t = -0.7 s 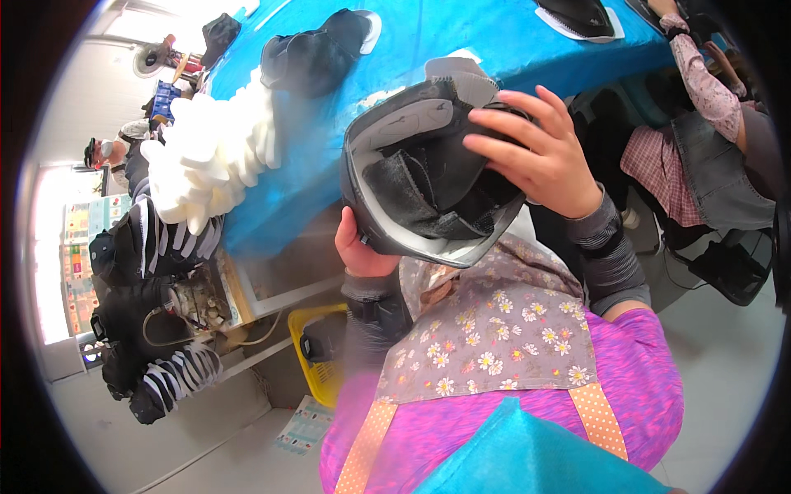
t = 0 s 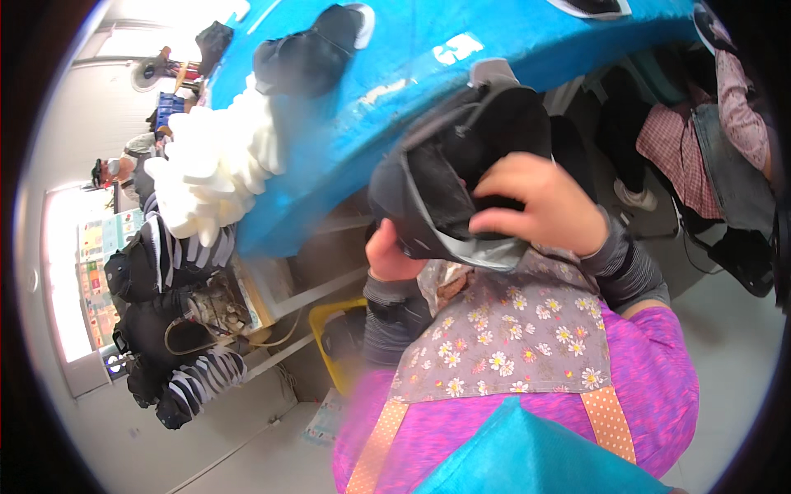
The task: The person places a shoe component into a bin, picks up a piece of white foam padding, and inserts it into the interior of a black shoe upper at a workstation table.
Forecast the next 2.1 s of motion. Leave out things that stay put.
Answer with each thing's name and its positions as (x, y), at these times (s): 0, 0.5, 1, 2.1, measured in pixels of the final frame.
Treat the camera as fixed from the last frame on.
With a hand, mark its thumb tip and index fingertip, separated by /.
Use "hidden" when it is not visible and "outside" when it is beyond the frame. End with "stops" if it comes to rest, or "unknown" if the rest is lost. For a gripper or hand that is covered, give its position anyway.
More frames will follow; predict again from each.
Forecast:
black shoe upper with gray lining: (457, 173) (479, 186) (458, 178) (499, 184)
left hand: (385, 220)/(420, 176) (416, 227)/(444, 193) (369, 242)/(408, 200) (438, 231)/(459, 207)
right hand: (484, 213)/(500, 199) (462, 196)/(456, 196) (470, 206)/(468, 215) (499, 239)/(505, 230)

